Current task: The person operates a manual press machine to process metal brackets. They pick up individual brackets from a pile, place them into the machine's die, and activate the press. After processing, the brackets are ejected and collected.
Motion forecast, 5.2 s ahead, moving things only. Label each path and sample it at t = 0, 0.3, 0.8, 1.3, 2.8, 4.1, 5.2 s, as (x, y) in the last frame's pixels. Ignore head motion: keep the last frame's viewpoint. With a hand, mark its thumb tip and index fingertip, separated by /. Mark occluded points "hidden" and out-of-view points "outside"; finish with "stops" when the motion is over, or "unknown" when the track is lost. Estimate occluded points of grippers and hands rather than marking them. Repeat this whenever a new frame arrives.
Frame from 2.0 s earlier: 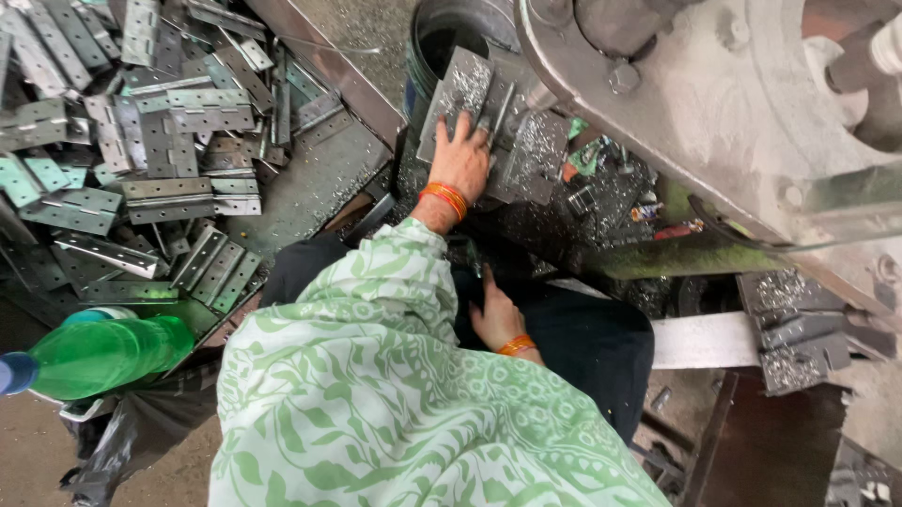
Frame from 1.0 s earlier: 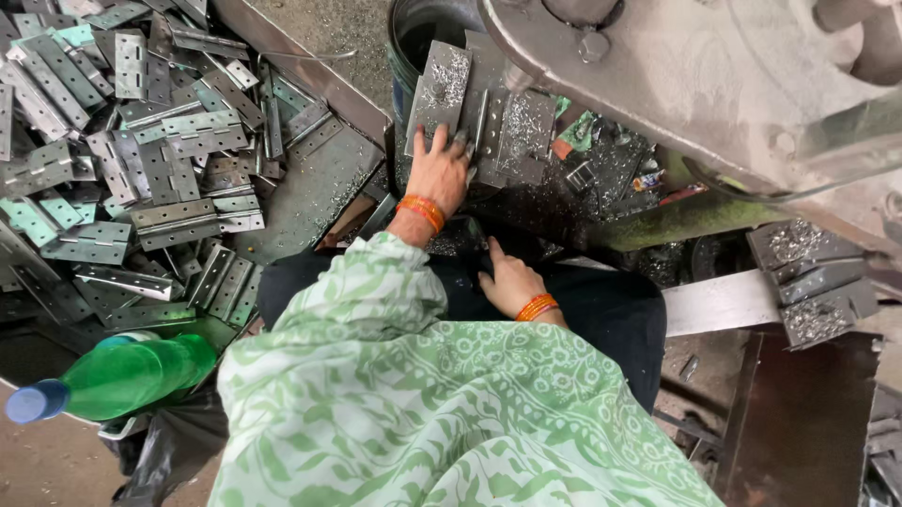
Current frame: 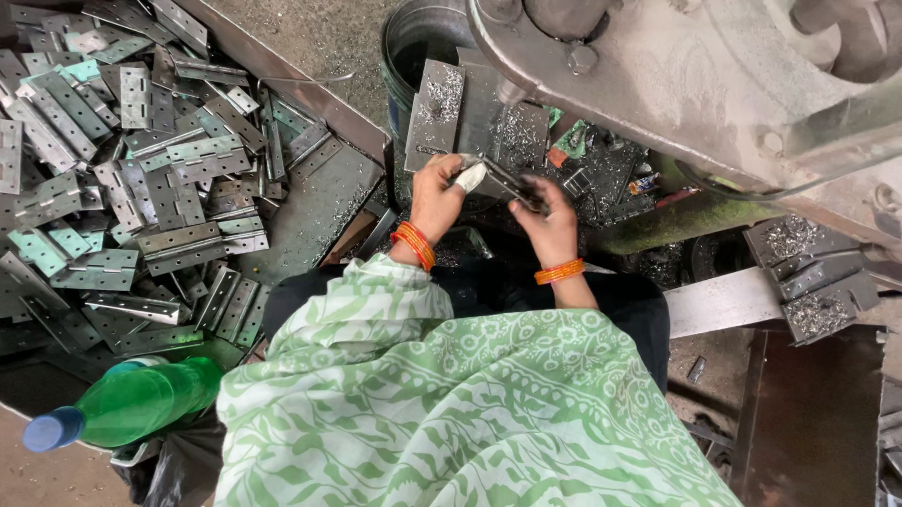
steel hinge: (505, 180) (477, 165) (474, 147) (474, 135) (482, 102) (475, 99) (475, 99)
bent metal lever with cloth-wrapped handle: (481, 246) (481, 246) (477, 249) (477, 251) (475, 271) (440, 248) (446, 237)
left hand: (467, 178)/(472, 165) (457, 163)/(449, 133) (462, 182)/(458, 171) (459, 171)/(461, 151) (463, 155)/(461, 145) (262, 311)/(242, 282) (251, 334)/(229, 317)
right hand: (512, 204)/(525, 176) (503, 196)/(502, 178) (476, 295)/(493, 252) (482, 295)/(494, 255) (473, 311)/(484, 268) (529, 312)/(522, 304) (478, 279)/(494, 249)

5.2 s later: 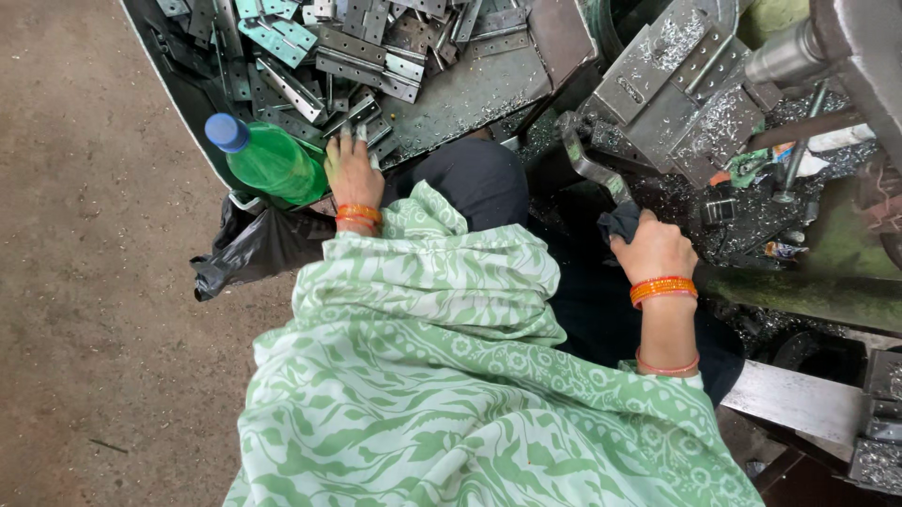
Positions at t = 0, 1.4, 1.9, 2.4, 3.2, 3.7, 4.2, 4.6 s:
steel hinge: (352, 117) (677, 144) (684, 156) (689, 155) (686, 106) (686, 100) (698, 88) (703, 76)
bent metal lever with cloth-wrapped handle: (609, 180) (632, 191) (632, 191) (632, 191) (632, 191) (627, 194) (591, 218) (603, 207)
left hand: (369, 167)/(361, 141) (668, 148)/(686, 106) (664, 161)/(685, 109) (661, 150)/(681, 93) (657, 99)/(666, 73) (644, 130)/(649, 120) (652, 124)/(661, 107) (660, 107)/(666, 97)
right hand: (613, 237)/(645, 220) (656, 199)/(710, 173) (680, 179)/(675, 175) (672, 178)/(677, 181) (668, 173)/(677, 150) (609, 230)/(651, 201) (567, 256)/(602, 238) (584, 247)/(618, 225)

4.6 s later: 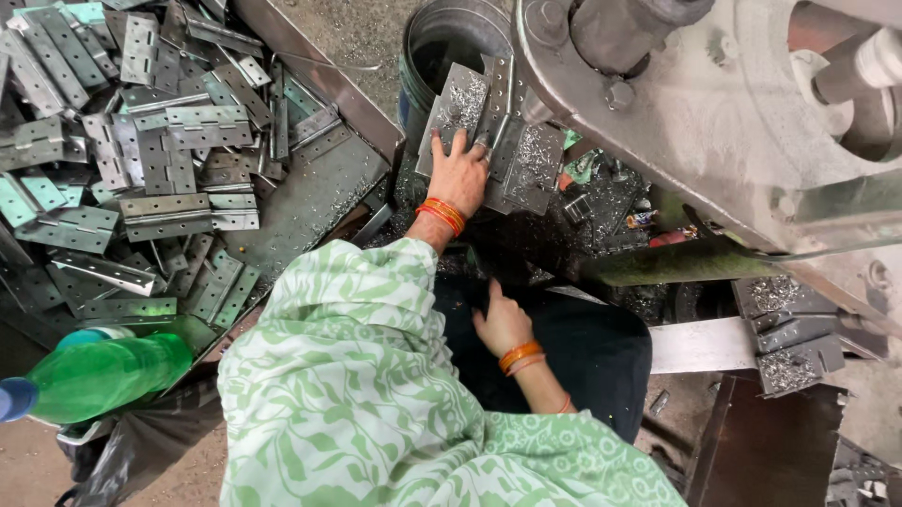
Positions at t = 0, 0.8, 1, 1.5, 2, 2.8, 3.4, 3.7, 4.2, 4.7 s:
steel hinge: (498, 141) (501, 137) (501, 131) (500, 119) (511, 121) (489, 179) (522, 186) (488, 171) (492, 162) (490, 152)
left hand: (479, 173)/(481, 162) (482, 171)/(483, 156) (482, 165)/(482, 154) (480, 168)/(483, 151) (490, 159)/(488, 140) (468, 219)/(471, 200) (492, 180)/(496, 171) (465, 164)/(463, 129) (481, 192)/(481, 173) (478, 192)/(476, 176)
right hand: (475, 310)/(496, 276) (469, 316)/(492, 284) (481, 302)/(500, 271) (472, 311)/(493, 273) (465, 320)/(484, 285) (483, 295)/(502, 259) (536, 212)/(546, 198) (509, 210)/(510, 190) (479, 299)/(497, 260) (465, 324)/(487, 286)

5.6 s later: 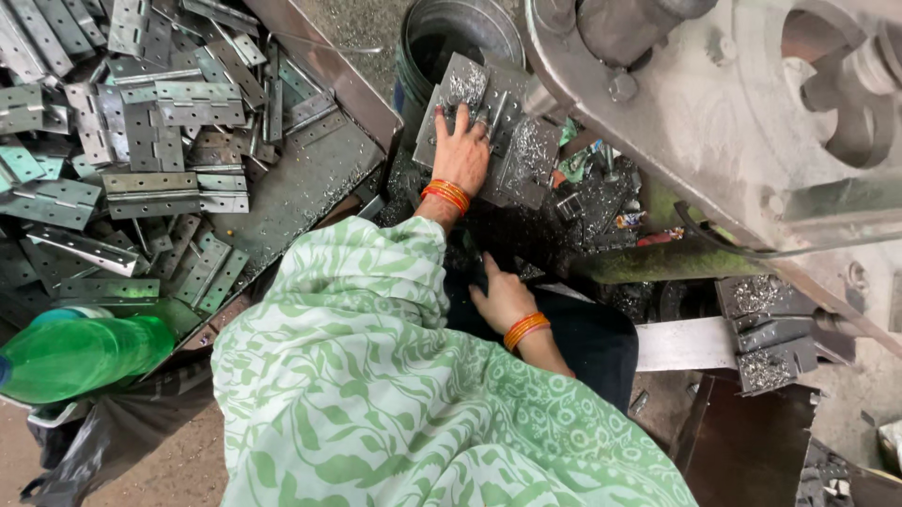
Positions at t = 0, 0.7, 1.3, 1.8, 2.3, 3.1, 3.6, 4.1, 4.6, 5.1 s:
steel hinge: (498, 120) (505, 97) stops
steel hinge: (211, 273) (211, 273) (211, 273) (211, 266) (242, 186) (485, 161) stops
left hand: (482, 148)/(480, 139) (486, 143)/(487, 125) (365, 168)/(358, 135) (227, 276)/(212, 268) (248, 209)/(244, 180) (341, 180)/(337, 149) (244, 233)/(247, 226) (247, 229)/(248, 217) (376, 193)/(388, 156) (474, 179)/(470, 171)

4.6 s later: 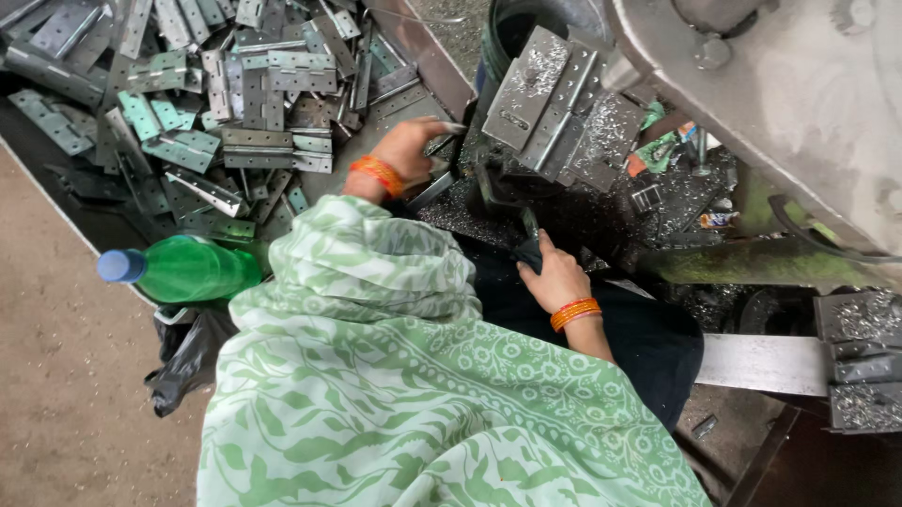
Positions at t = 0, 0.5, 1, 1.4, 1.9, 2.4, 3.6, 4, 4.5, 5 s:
steel hinge: (552, 142) (554, 136) (558, 121) (557, 102) (567, 101) (565, 99) (569, 86) (551, 147) (553, 144) (564, 143)
bent metal lever with cloth-wrapped handle: (526, 217) (528, 225) (526, 226) (513, 233) (515, 245) (520, 234) (520, 227) (531, 224) stops
left hand: (440, 165)/(455, 129) (538, 162)/(535, 153) (543, 154)/(539, 138) (539, 148)/(537, 138) (542, 142)/(544, 127) (543, 132)/(544, 122) (549, 132)/(546, 117) (518, 187)/(518, 177) (529, 161)/(538, 143) (526, 131)/(524, 107)
right hand: (519, 267)/(544, 229) (518, 268)/(540, 230) (517, 271)/(541, 232) (504, 282)/(531, 245) (503, 287)/(528, 253) (514, 278)/(537, 241) (513, 271)/(537, 234) (521, 266)/(548, 229) (552, 231)/(578, 198) (581, 182)/(582, 166)

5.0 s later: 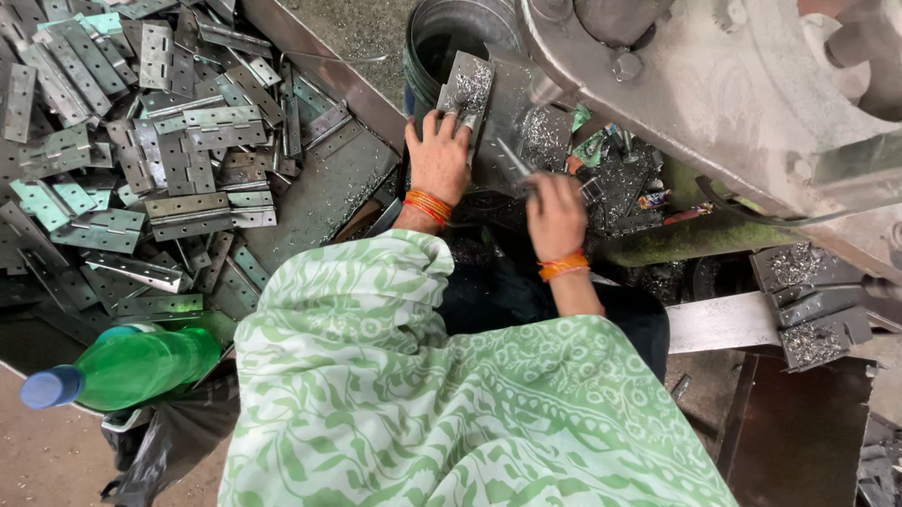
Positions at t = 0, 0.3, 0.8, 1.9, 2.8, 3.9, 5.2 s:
steel hinge: (510, 162) (497, 148) (498, 141) (499, 129) (499, 121) (493, 96) (510, 108)
bent metal lever with cloth-wrapped handle: (490, 241) (490, 241) (485, 258) (486, 245) (487, 250) (477, 271) (481, 240)
left hand: (471, 154)/(464, 132) (485, 181)/(482, 165) (486, 173)/(484, 159) (483, 161)/(482, 149) (484, 152)/(482, 145) (485, 150)/(484, 132) (255, 218)/(259, 199)
right hand: (534, 195)/(532, 181) (497, 204)/(495, 182) (485, 306)/(504, 269) (489, 286)/(506, 248) (488, 293)/(505, 252) (476, 312)/(493, 269) (489, 290)/(502, 250)

